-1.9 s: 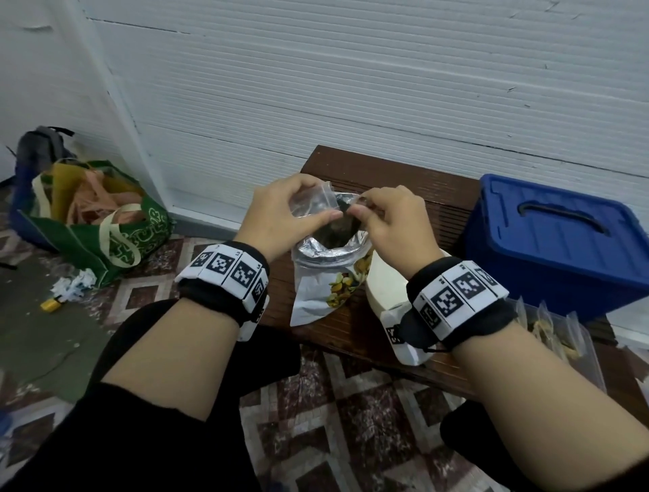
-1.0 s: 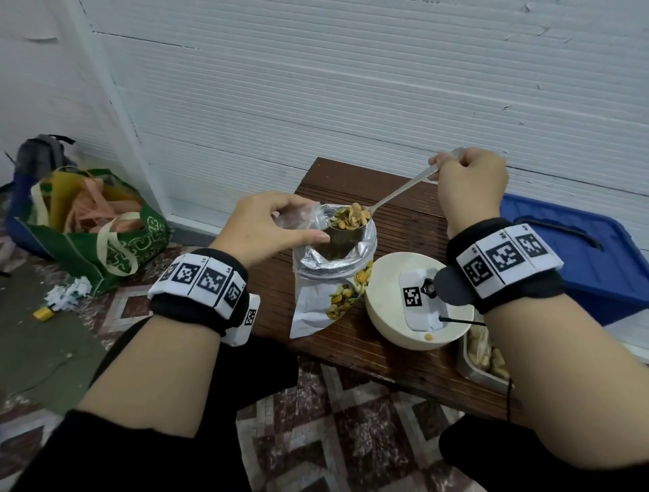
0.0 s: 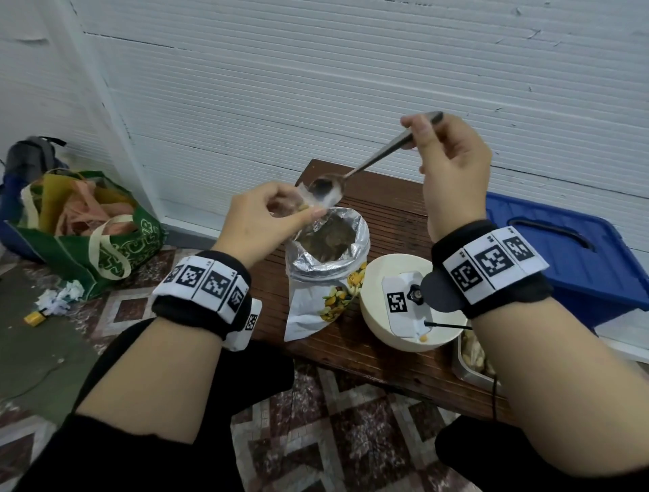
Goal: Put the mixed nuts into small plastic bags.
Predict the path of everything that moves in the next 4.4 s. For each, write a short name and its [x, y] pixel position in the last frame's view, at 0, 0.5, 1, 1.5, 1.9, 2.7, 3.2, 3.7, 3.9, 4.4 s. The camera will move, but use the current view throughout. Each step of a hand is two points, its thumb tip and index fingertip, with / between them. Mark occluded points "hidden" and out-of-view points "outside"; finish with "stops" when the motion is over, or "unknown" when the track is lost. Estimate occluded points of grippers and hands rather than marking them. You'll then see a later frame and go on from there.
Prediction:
metal spoon: [373, 159] [346, 222] [360, 232] [383, 212] [380, 190] [357, 214] [356, 231] [377, 216] [387, 200] [362, 189]
small clear plastic bag: [302, 202] [302, 217] [304, 222] [290, 216] [310, 218] [300, 219] [303, 221] [289, 212] [292, 216] [306, 221]
left hand: [325, 216]/[308, 207] [326, 234]/[313, 214] [331, 241]/[317, 215] [316, 233]/[306, 212] [330, 239]/[319, 210] [322, 237]/[314, 216] [325, 238]/[315, 215] [313, 228]/[304, 215] [316, 235]/[308, 208] [336, 242]/[324, 210]
right hand: [419, 121]/[406, 122] [343, 218]/[345, 230] [366, 211]/[368, 233] [428, 180]/[413, 196] [430, 153]/[414, 168] [363, 187]/[359, 197] [360, 210]/[357, 231] [419, 184]/[406, 203] [439, 166]/[424, 182] [401, 149]/[385, 164]

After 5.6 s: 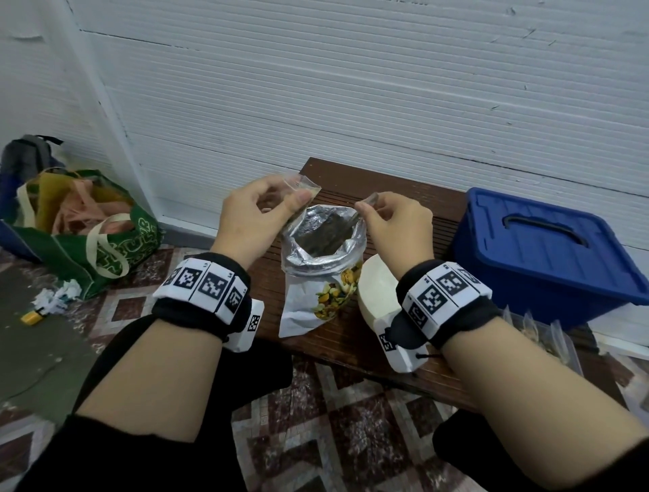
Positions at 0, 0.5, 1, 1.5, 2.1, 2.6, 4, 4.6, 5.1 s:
metal spoon: [358, 214] [360, 214] [373, 217] stops
small clear plastic bag: [292, 191] [334, 189] [442, 227] [569, 314] [619, 365] [570, 377] hidden hidden hidden
small clear plastic bag: hidden hidden hidden hidden hidden hidden [459, 285] [474, 296] [502, 293]
left hand: [312, 192]/[306, 189] [353, 199]/[345, 176] [482, 253]/[473, 206] [558, 339]/[562, 294] [552, 344]/[544, 315] [464, 291]/[465, 281] [456, 276]/[461, 274] [470, 279]/[473, 266] [499, 310]/[499, 269]
right hand: [359, 199]/[360, 212] [380, 181]/[379, 189] [468, 213]/[470, 231] [585, 285]/[595, 315] [622, 343]/[622, 359] [587, 361]/[584, 374] [476, 305]/[480, 291] [473, 300]/[469, 311] [504, 291]/[493, 307]

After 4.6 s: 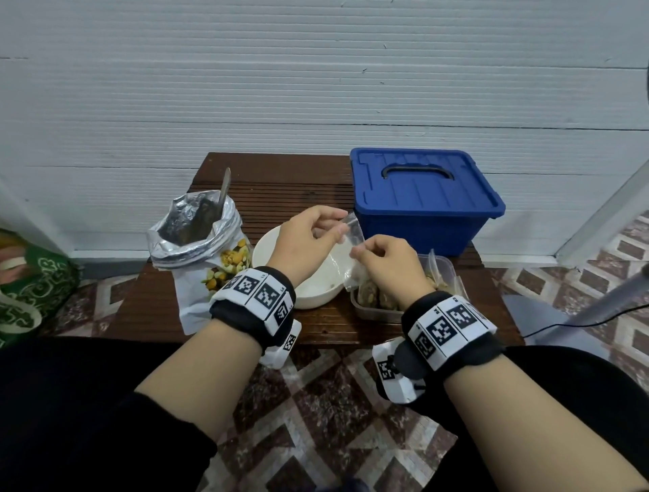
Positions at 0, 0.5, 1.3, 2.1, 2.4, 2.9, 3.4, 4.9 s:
metal spoon: [223, 193] [223, 193] [223, 193] [223, 193] [219, 194] [211, 196] [202, 209] [225, 160]
small clear plastic bag: [352, 243] [368, 233] [349, 236] [297, 204] [204, 174] [160, 188] [160, 188] [159, 207]
left hand: [344, 229]/[346, 216] [362, 249]/[359, 212] [363, 252]/[359, 215] [320, 222]/[305, 181] [228, 187]/[214, 154] [174, 193]/[175, 187] [175, 191]/[171, 187] [176, 217]/[185, 181]
right hand: [351, 247]/[351, 259] [374, 232]/[365, 248] [358, 227]/[360, 242] [362, 210]/[347, 226] [322, 180]/[296, 208] [215, 167]/[223, 190] [209, 194]/[219, 210] [272, 115]/[258, 138]

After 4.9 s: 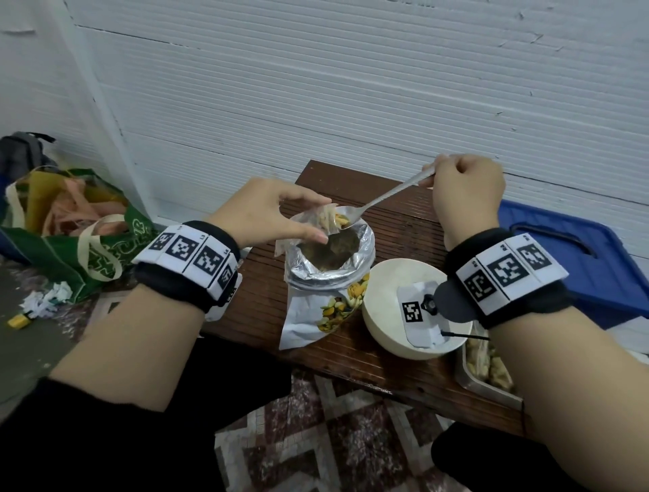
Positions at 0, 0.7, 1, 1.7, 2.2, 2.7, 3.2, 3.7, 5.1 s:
metal spoon: [385, 195] [421, 159] [369, 221] [356, 253] [358, 243] [394, 210] [384, 200] [388, 170] [361, 242]
small clear plastic bag: [307, 225] [309, 204] [312, 208] [314, 221] [310, 219] [298, 221] [318, 229] [319, 212] [313, 220]
left hand: [327, 241]/[333, 204] [328, 215]/[326, 199] [322, 226]/[326, 197] [325, 239]/[331, 211] [323, 238]/[324, 209] [314, 239]/[316, 211] [332, 248]/[334, 215] [332, 230]/[323, 215] [329, 228]/[323, 217]
right hand: [443, 160]/[419, 179] [494, 123]/[471, 133] [404, 180]/[392, 194] [362, 227]/[364, 250] [397, 203]/[381, 219] [455, 172]/[433, 186] [437, 162]/[416, 176] [440, 132]/[418, 136] [386, 209]/[373, 230]

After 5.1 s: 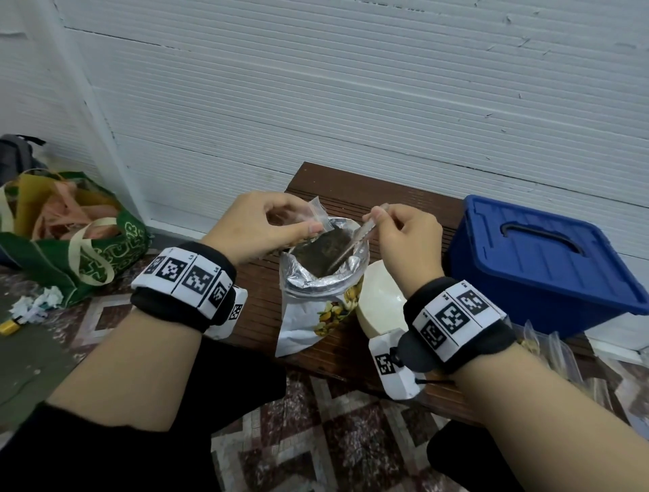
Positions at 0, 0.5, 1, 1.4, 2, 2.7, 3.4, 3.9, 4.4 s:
metal spoon: [354, 241] [385, 218] [376, 197] [373, 168] [356, 236] [359, 233] stops
small clear plastic bag: [306, 220] [295, 223] [313, 224] [309, 213] [295, 212] [458, 240] [590, 339] [640, 350] [596, 362]
left hand: [321, 228]/[316, 218] [310, 230]/[305, 221] [326, 242]/[324, 214] [325, 231]/[318, 213] [312, 197]/[313, 190] [439, 214]/[446, 190] [541, 337]/[537, 295] [532, 341]/[519, 299] [497, 329]/[494, 305]
right hand: [378, 209]/[365, 230] [443, 180]/[422, 197] [431, 157]/[409, 178] [416, 130]/[396, 136] [375, 209]/[367, 227] [462, 179]/[449, 225] [570, 273]/[584, 324] [632, 307]/[629, 333] [568, 330]/[580, 361]

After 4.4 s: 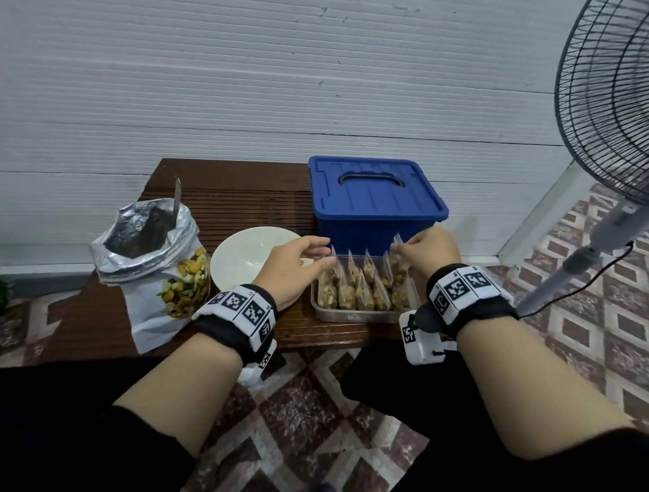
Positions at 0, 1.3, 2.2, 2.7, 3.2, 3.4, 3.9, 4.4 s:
small clear plastic bag: hidden [301, 245] [307, 237] [306, 241] [298, 239] [297, 240] [237, 210] [90, 195]
left hand: [332, 260]/[330, 241] [302, 263]/[297, 245] [325, 257]/[314, 217] [324, 265]/[313, 221] [312, 253]/[306, 226] [311, 259]/[305, 224] [256, 222]/[240, 190] [108, 196]/[82, 175]
right hand: [391, 244]/[405, 266] [310, 241]/[317, 222] [320, 223]/[313, 238] [315, 231]/[312, 239] [315, 233]/[312, 234] [312, 231]/[310, 235] [278, 195]/[272, 202] [151, 190]/[172, 193]

